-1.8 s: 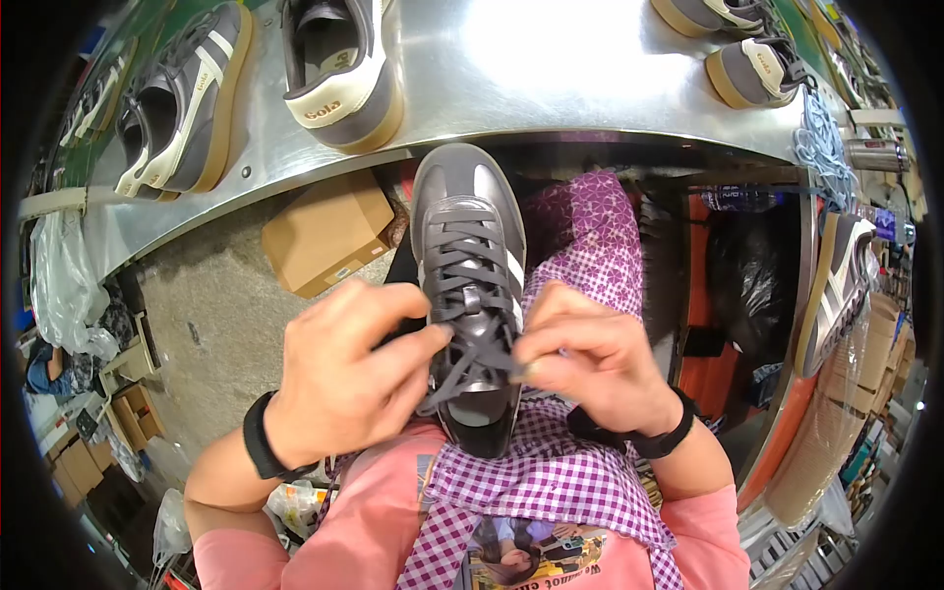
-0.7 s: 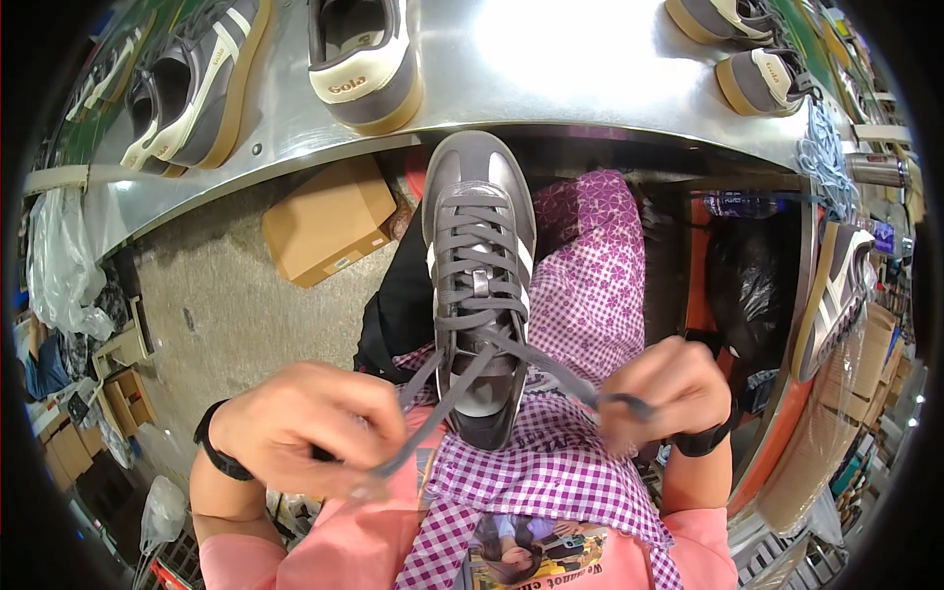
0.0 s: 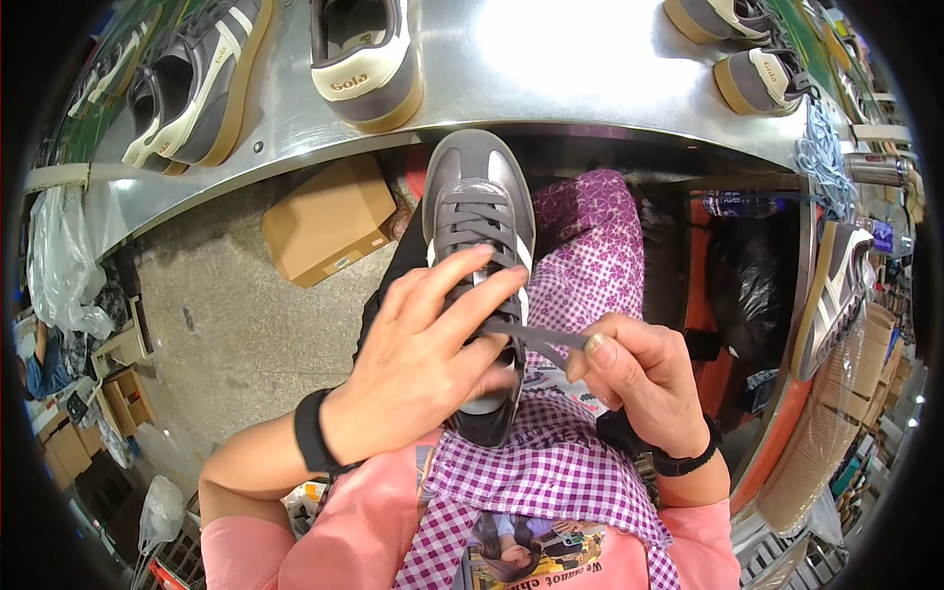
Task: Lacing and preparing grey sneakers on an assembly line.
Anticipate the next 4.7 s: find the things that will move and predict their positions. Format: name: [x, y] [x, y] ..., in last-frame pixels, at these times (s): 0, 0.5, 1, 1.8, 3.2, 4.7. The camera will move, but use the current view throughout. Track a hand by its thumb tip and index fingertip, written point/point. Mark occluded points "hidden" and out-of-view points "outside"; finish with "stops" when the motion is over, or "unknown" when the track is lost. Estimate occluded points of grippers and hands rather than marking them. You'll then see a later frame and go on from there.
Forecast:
grey sneaker with white stripes: [479, 273] [484, 277] [474, 277] [484, 267] [564, 108] outside
left hand: [494, 383]/[487, 347] [380, 379]/[381, 334] [425, 340]/[413, 318] [437, 359]/[416, 337] unknown
right hand: [594, 337]/[569, 369] [501, 441]/[519, 421] [611, 387]/[624, 378] [556, 453]/[551, 428] [599, 153]/[607, 131] [628, 56]/[628, 43]

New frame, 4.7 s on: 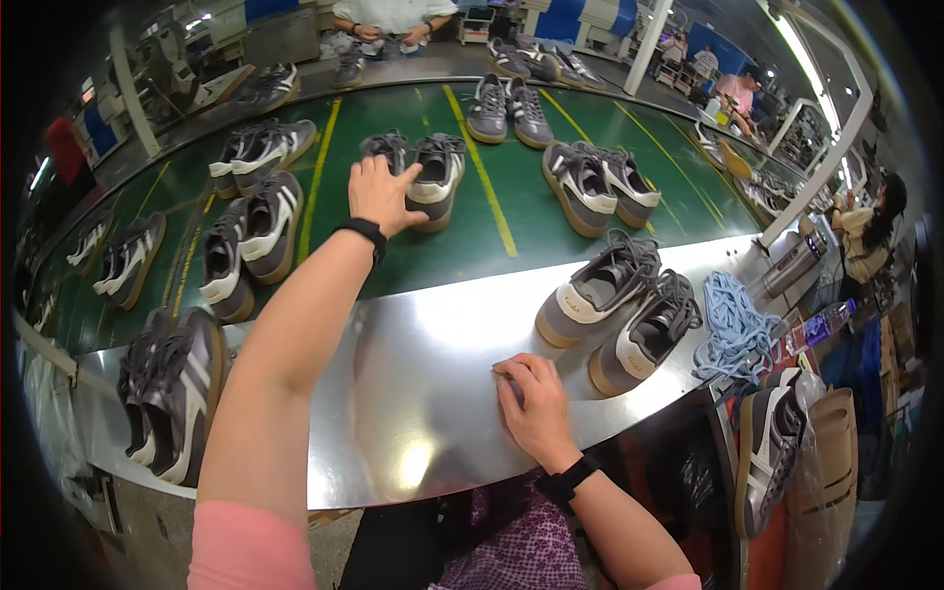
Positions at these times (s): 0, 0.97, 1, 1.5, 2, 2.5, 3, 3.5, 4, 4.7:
grey sneaker with white stripes: [271, 226] [277, 225] [276, 225] [296, 225] [296, 225] [296, 225] [296, 225] [296, 225] hidden hidden
grey sneaker with white stripes: [226, 261] [230, 250] [229, 249] [255, 255] [255, 255] [255, 255] [255, 255] [255, 255] hidden hidden
grey sneaker with white stripes: [383, 159] [370, 355] [370, 355] [370, 355] [378, 344] [365, 463] [409, 563] [414, 573] [405, 588] [408, 583]
grey sneaker with white stripes: [434, 180] [453, 346] stops
left hand: [417, 217]/[416, 172] [278, 287]/[215, 272] [275, 281]/[207, 271] [305, 322]/[284, 294] [360, 353]/[342, 302] [354, 508]/[313, 448] outside/[392, 577] outside/[393, 582] outside/[330, 563] [363, 584]/[360, 569]
right hand: [504, 382]/[502, 369] [513, 365]/[515, 340] [510, 365]/[512, 341] [519, 359]/[518, 342] [510, 364]/[513, 347] [476, 528]/[475, 495] outside/[446, 570] outside/[450, 575] outside/[440, 544] outside/[445, 576]

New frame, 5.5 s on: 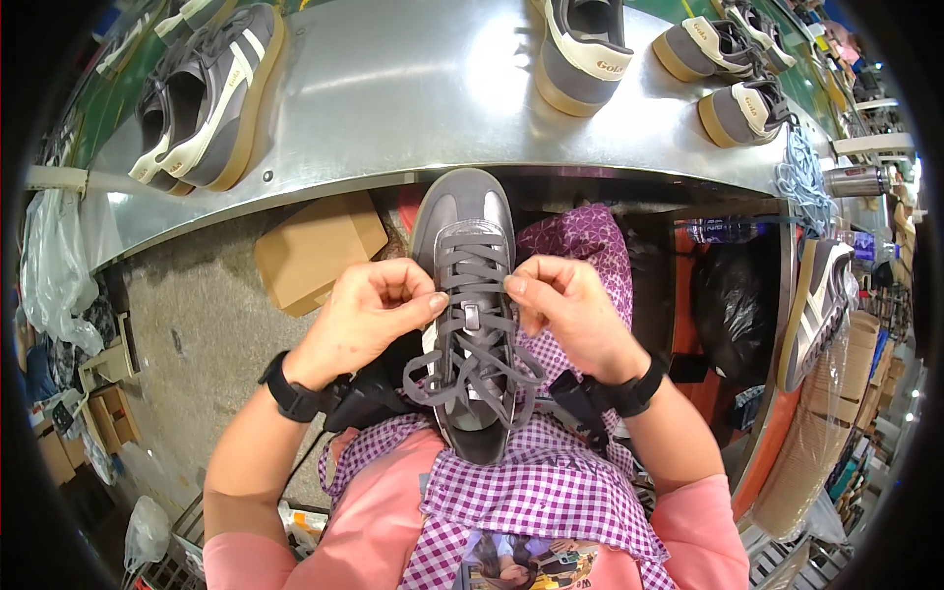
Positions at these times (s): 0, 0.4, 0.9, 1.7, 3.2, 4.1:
left hand: [446, 306]/[431, 317] [452, 323]/[434, 314] [445, 350]/[428, 322] [439, 329]/[447, 306] [415, 392]/[410, 381] [481, 389]/[484, 368]
right hand: [503, 279]/[512, 302] [495, 321]/[522, 319] [503, 362]/[516, 345] [521, 312]/[524, 314] [554, 313]/[565, 296] [589, 432]/[566, 428]

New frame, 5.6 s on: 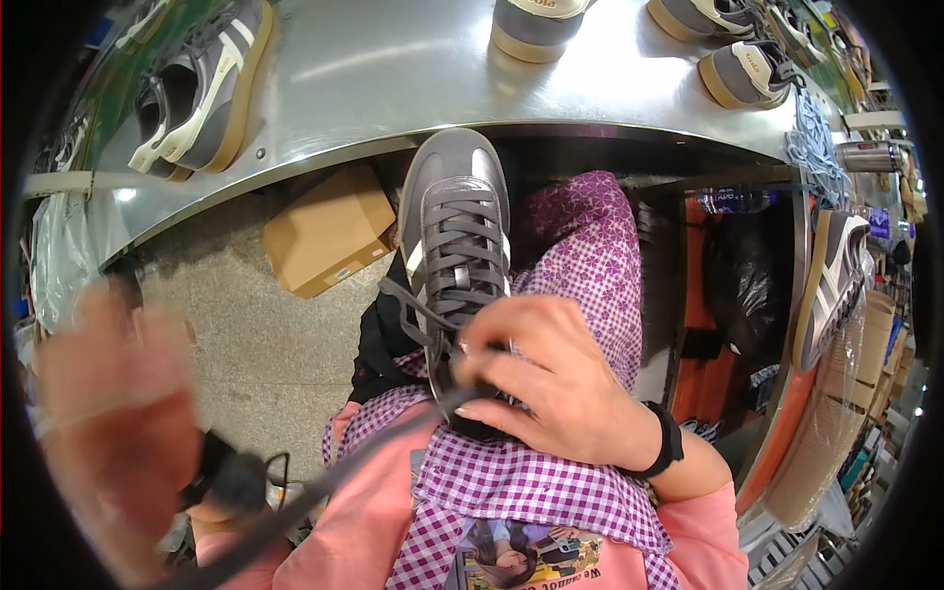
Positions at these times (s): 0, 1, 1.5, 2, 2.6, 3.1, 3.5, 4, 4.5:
grey sneaker with white stripes: [459, 277] [468, 272] [488, 277] [484, 270] [483, 274] [476, 271] stops
left hand: [289, 349]/[292, 305] [481, 363]/[494, 290] [545, 247]/[554, 223] [525, 259]/[534, 204] [512, 240]/[516, 211] [498, 270]/[502, 247] [489, 278]/[498, 248] [485, 289]/[488, 257] [481, 279]/[484, 260]
right hand: [493, 397]/[491, 351] [651, 425]/[640, 425] [682, 175]/[651, 162] [561, 228]/[565, 200] [557, 242]/[565, 220] [541, 257]/[548, 244] [536, 269]/[549, 264] [516, 287]/[533, 282] [522, 284]/[532, 284]

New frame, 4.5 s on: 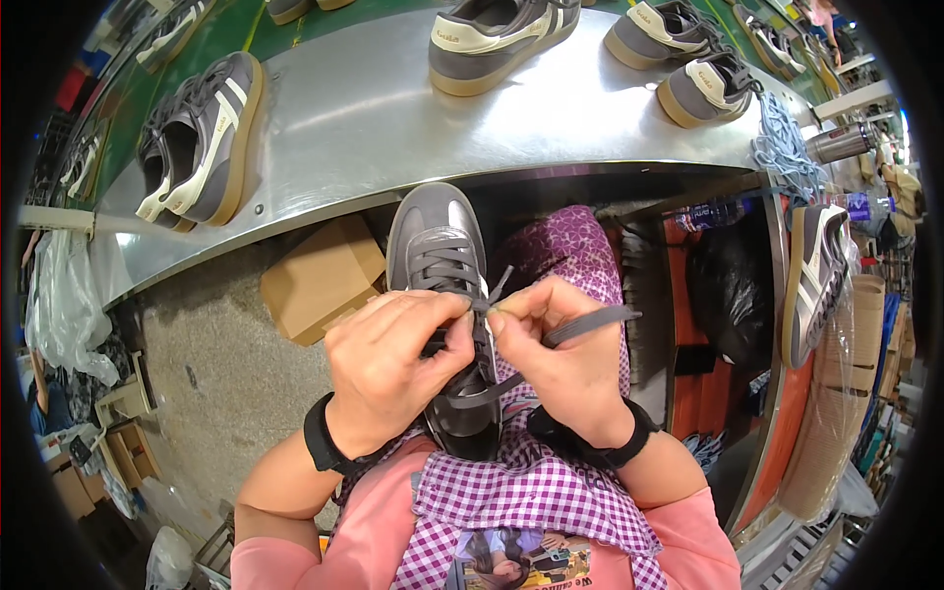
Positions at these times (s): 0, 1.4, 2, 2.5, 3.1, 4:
grey sneaker with white stripes: [445, 313] [447, 317] [442, 315] [408, 287] [382, 115] [470, 80]
grey sneaker with white stripes: [501, 35] [501, 35] [501, 35] [501, 35] [519, 60] [566, 70]
grey sneaker with white stripes: [288, 9] [288, 9] [288, 9] [288, 9] [288, 9] outside
grey sneaker with white stripes: [333, 3] [333, 3] [333, 3] [333, 3] [333, 3] outside
left hand: [453, 321]/[453, 304] [472, 465]/[465, 421] [410, 423]/[396, 415] [418, 366]/[340, 259] [360, 134]/[343, 98] outside
right hand: [489, 322]/[499, 322] [500, 487]/[502, 475] [474, 386]/[495, 349] [460, 376]/[468, 272] [546, 67]/[556, 34] [594, 76]/[592, 49]

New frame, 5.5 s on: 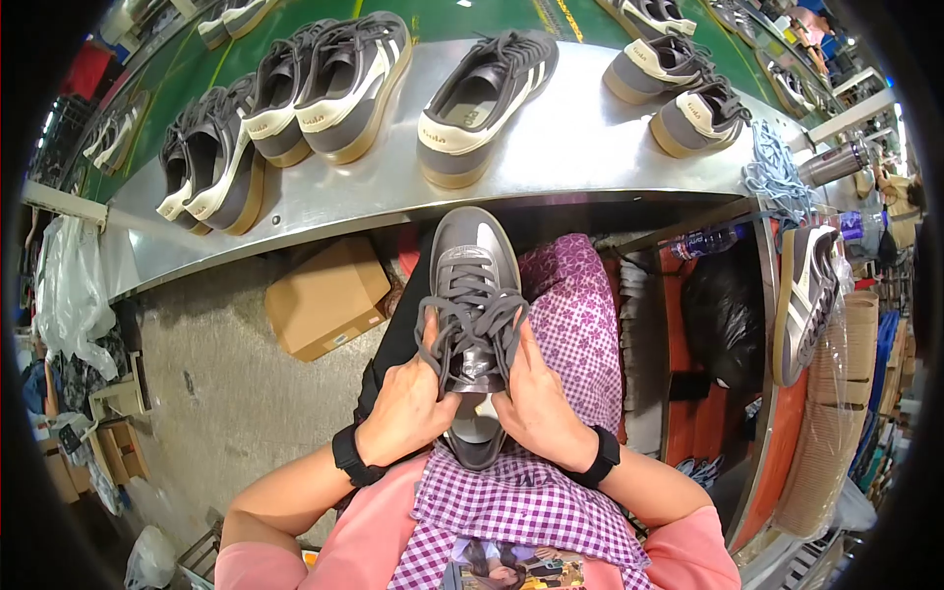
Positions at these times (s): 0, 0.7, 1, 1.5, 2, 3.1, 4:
left hand: [448, 392]/[424, 305] [429, 354]/[428, 323] [441, 346]/[450, 311] [438, 346]/[427, 316] [426, 320]/[434, 304] [452, 339]/[440, 316] [417, 355]/[432, 340]
right hand: [501, 395]/[517, 317] [518, 349]/[521, 331] [510, 339]/[511, 327] [514, 340]/[521, 321] [510, 336]/[522, 329] [496, 358]/[505, 344] [486, 370]/[492, 349]

